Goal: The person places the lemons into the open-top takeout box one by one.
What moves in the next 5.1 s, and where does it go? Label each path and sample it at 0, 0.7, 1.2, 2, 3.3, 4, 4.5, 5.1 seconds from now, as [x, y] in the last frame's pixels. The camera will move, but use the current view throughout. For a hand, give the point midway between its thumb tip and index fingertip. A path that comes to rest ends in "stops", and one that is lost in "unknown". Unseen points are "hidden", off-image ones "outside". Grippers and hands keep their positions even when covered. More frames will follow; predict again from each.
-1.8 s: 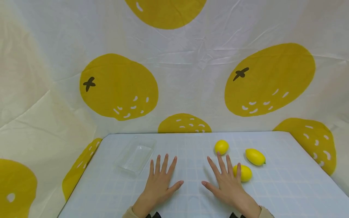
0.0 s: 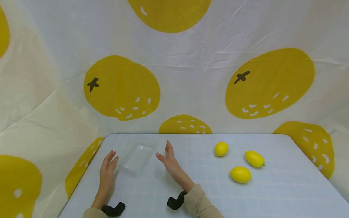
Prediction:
clear plastic takeout box: [137, 157] [138, 156] [141, 157] [151, 160] [179, 165] [194, 164] stops
left hand: [112, 156] [117, 159] [123, 160] [134, 164] [165, 170] [181, 170] stops
right hand: [162, 147] [149, 156] [149, 159] [160, 161] [193, 165] [210, 164] stops

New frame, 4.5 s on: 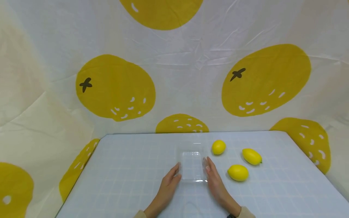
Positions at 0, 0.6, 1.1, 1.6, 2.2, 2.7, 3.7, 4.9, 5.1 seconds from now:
yellow lemon: [238, 173] [238, 173] [238, 173] [238, 173] [238, 173] [236, 174] [235, 173] [225, 160] [220, 155]
right hand: [208, 163] [208, 163] [209, 162] [219, 152] [236, 166] [230, 171] [233, 170] [223, 159] [217, 153]

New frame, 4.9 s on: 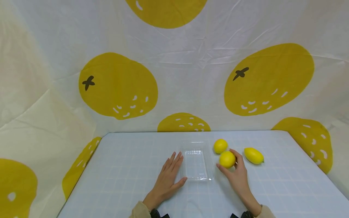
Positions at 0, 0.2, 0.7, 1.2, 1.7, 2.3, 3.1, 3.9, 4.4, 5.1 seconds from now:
yellow lemon: [227, 159] [222, 154] [205, 146] [195, 144] [191, 148] [191, 150] stops
right hand: [225, 158] [220, 152] [202, 144] [191, 143] [188, 149] [188, 149] [188, 151] stops

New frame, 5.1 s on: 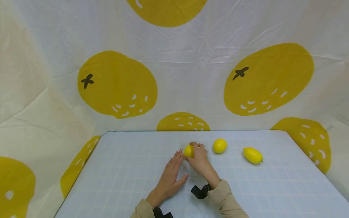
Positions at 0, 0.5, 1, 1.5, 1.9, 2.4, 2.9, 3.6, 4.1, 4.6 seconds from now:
right hand: [188, 152] [198, 146] [239, 136] [260, 143] [257, 148] [256, 155] [255, 156] [253, 156] stops

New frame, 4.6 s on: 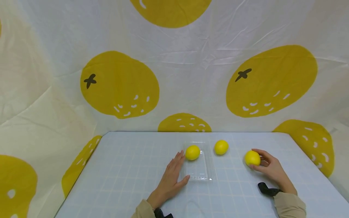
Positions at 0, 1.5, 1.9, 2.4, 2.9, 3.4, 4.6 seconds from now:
yellow lemon: [252, 159] [218, 145] [209, 150] [203, 157] [202, 162] stops
right hand: [253, 159] [219, 145] [208, 151] [201, 159] [200, 165] [200, 166] [221, 142]

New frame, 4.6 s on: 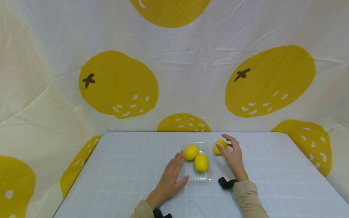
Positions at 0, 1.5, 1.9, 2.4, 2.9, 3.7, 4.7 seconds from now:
yellow lemon: [220, 147] [220, 147] [220, 148] [221, 148] [222, 142] [209, 146] [192, 164]
right hand: [220, 141] [221, 149] [221, 149] [221, 148] [222, 143] [208, 147] [190, 167]

